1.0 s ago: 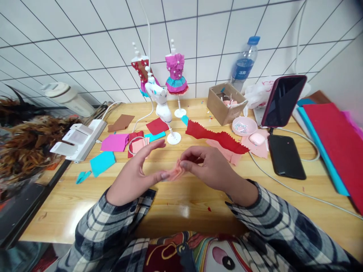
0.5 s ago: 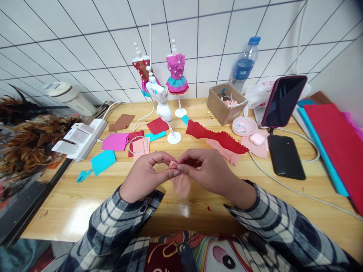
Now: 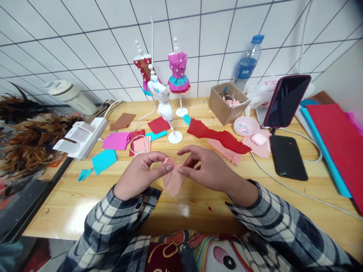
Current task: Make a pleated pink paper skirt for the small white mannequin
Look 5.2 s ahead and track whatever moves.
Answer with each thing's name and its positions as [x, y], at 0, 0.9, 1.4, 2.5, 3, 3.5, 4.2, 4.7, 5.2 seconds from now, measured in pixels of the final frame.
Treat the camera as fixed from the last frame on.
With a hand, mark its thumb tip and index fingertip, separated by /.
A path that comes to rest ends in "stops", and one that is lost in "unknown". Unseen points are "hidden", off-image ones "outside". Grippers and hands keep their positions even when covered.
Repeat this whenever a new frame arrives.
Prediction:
small pleated pink paper piece: [173, 177] [173, 168] [174, 166] [174, 168] [175, 170] [174, 168] [174, 169] [174, 176] [176, 164]
left hand: [174, 166]/[172, 165] [178, 163]/[175, 163] [177, 162]/[175, 164] [177, 161]/[175, 164] [177, 163]/[176, 163] [177, 163]/[175, 164] [179, 164]/[178, 163] [180, 167]/[178, 168] [187, 174]/[180, 149]
right hand: [178, 170]/[177, 159] [181, 168]/[181, 168] [180, 168]/[179, 168] [180, 165]/[179, 165] [183, 166]/[181, 166] [183, 167]/[183, 156] [181, 168]/[179, 159] [180, 167]/[178, 158] [186, 163]/[184, 163]

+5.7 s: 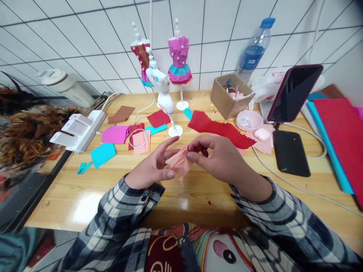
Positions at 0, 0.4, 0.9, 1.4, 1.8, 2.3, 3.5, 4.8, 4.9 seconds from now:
small pleated pink paper piece: [179, 162] [178, 156] [176, 152] [185, 160] [179, 164] [178, 161] stops
left hand: [180, 176]/[183, 141] [179, 162]/[172, 136] [165, 153]/[160, 135] [158, 161]/[157, 135] [181, 162]/[179, 162] [175, 157]/[174, 158] [177, 157]/[176, 160] [178, 157]/[178, 158] [178, 157]/[178, 158]
right hand: [189, 155]/[188, 155] [190, 151]/[188, 151] [188, 149]/[186, 149] [189, 155]/[187, 156] [186, 165]/[184, 165] [183, 161]/[179, 142] [182, 155]/[181, 157] stops

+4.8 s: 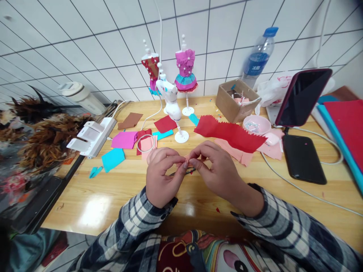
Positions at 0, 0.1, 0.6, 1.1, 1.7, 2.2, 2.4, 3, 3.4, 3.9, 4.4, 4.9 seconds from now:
small pleated pink paper piece: [188, 164] [188, 164] [186, 162] [181, 153] [181, 154] [185, 166] [182, 165] [179, 169] [178, 157] [190, 150] [203, 150] [201, 150]
small white mannequin on a stand: [172, 104] [172, 104] [172, 104] [172, 104] [172, 104] [172, 104] [172, 104] [172, 104] [172, 104] [167, 98] [187, 122] [188, 130]
left hand: [187, 162]/[186, 163] [187, 161]/[187, 163] [179, 161]/[181, 161] [166, 158]/[170, 157] [169, 158]/[171, 158] [184, 171]/[181, 165] [183, 172]/[178, 161] [178, 171]/[178, 167] [182, 174]/[177, 152] [180, 106]/[170, 95] [172, 116]/[204, 110] [181, 129]/[200, 119]
right hand: [192, 160]/[191, 162] [192, 159]/[191, 162] [190, 160]/[192, 159] [194, 158]/[193, 149] [198, 151]/[201, 145] [184, 167]/[182, 163] [183, 165]/[178, 160] [181, 166]/[180, 167] [186, 163]/[183, 163] [190, 145]/[198, 137] [208, 133]/[204, 128] [201, 129]/[203, 133]

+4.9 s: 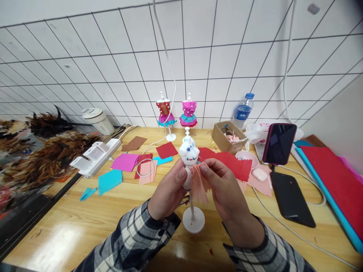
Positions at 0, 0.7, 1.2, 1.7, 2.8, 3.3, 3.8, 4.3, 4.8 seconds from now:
small pleated pink paper piece: [199, 183] [190, 190] [196, 220] [185, 195] [187, 188] [185, 191] [186, 196] [185, 194] [186, 200]
small white mannequin on a stand: [190, 166] [189, 168] [190, 172] [190, 175] [187, 173] [184, 172] [177, 171] [179, 172] [184, 177]
left hand: [185, 166]/[199, 157] [170, 159]/[200, 160] [189, 172]/[186, 165] [185, 175]/[190, 158] [191, 186]/[195, 163] [178, 176]/[187, 165] [181, 175]/[180, 155] [183, 176]/[183, 155] [183, 178]/[187, 160]
right hand: [200, 166]/[201, 168] [192, 179]/[196, 179] [195, 190]/[200, 190] [193, 181]/[198, 180] [194, 178]/[199, 179] [189, 177]/[194, 180] [194, 177]/[191, 178] [190, 177]/[188, 176] [189, 181]/[190, 180]

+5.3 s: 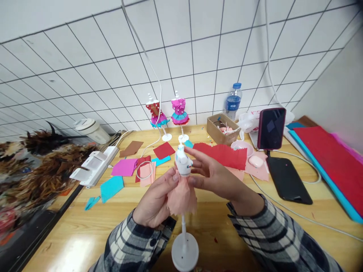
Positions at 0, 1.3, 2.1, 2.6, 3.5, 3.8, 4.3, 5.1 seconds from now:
small pleated pink paper piece: [181, 196] [179, 176] [176, 202] [177, 221] [178, 192] [182, 203] [177, 184] [169, 169]
small white mannequin on a stand: [184, 174] [190, 163] [188, 182] [190, 197] [180, 174] [183, 177] [168, 165] [148, 167]
left hand: [182, 175]/[187, 166] [167, 166]/[172, 156] [171, 188]/[171, 184] [183, 194]/[180, 196] [179, 177]/[176, 163] [183, 181]/[178, 170] [167, 168]/[165, 159] [156, 169]/[146, 156]
right hand: [187, 177]/[182, 150] [189, 170]/[188, 150] [191, 196]/[181, 170] [189, 205]/[178, 185] [185, 178]/[180, 171] [182, 185]/[182, 180] [185, 174]/[184, 166] [194, 177]/[178, 167]

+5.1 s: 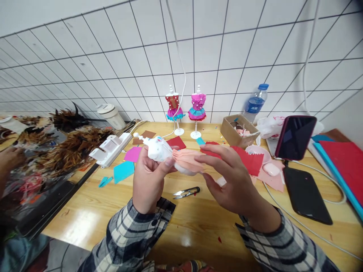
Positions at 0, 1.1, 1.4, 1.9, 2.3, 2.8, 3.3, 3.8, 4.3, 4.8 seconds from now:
small pleated pink paper piece: [188, 160] [195, 160] [193, 161] [191, 160] [191, 163] [184, 166] [199, 184] [185, 179] [178, 167] [192, 134]
small white mannequin on a stand: [168, 155] [177, 172] [174, 174] [172, 175] [170, 178] [163, 183] [182, 200] [163, 196] [160, 163] [188, 128]
left hand: [177, 158]/[165, 144] [184, 173]/[173, 164] [183, 172]/[172, 165] [181, 172]/[168, 166] [178, 176]/[168, 173] [170, 180]/[161, 177] [183, 209]/[187, 217] [167, 195]/[166, 195] [164, 168]/[161, 147] [194, 125]/[184, 112]
right hand: [210, 172]/[198, 159] [195, 166]/[196, 171] [196, 168]/[198, 172] [194, 172]/[198, 175] [203, 161]/[202, 170] [213, 154]/[207, 169] [201, 165]/[205, 177] [209, 164]/[205, 163] [186, 178]/[184, 178] [257, 195]/[241, 186]

